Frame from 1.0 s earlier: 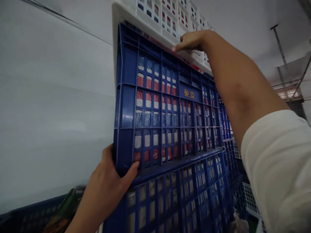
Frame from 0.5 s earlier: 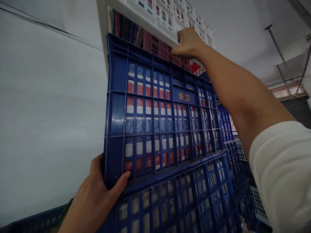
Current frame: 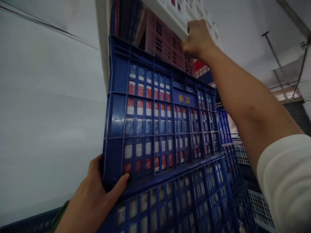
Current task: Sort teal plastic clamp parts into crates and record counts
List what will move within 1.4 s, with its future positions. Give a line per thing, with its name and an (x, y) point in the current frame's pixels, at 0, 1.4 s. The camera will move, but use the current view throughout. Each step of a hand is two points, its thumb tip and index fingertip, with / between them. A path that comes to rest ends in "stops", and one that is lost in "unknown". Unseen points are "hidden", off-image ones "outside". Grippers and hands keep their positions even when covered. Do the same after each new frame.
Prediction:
white plastic crate with striped lining: (168, 18) (183, 35)
left hand: (127, 167)/(110, 155) (128, 162)/(111, 124)
right hand: (183, 42)/(186, 33) (178, 62)/(183, 51)

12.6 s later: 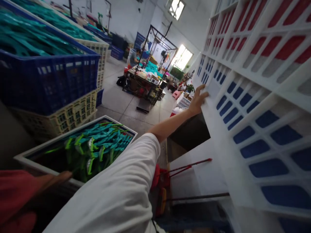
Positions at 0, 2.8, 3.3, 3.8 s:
white plastic crate with striped lining: (260, 110) (156, 79) (140, 71) (134, 66)
left hand: (210, 102)/(208, 96) (120, 90)/(119, 92) (111, 83)/(109, 86) (114, 68)/(113, 71)

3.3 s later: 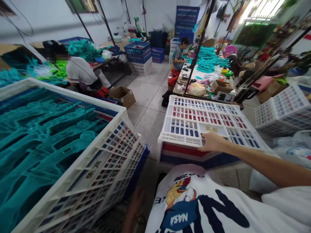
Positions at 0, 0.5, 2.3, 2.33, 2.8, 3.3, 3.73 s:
white plastic crate with striped lining: (207, 131) (186, 112) (162, 86) (161, 86) (135, 71) (128, 64) (137, 59)
left hand: (146, 191)/(145, 188) (143, 157)/(145, 157) (148, 78)/(149, 76) (148, 78)/(149, 76) (127, 67)/(128, 66) (121, 58)/(123, 56) (131, 53)/(133, 51)
right hand: (200, 149)/(205, 143) (179, 132)/(184, 127) (156, 99)/(158, 98) (155, 99)/(156, 98) (129, 81)/(133, 82) (123, 76)/(128, 78) (130, 69)/(134, 71)

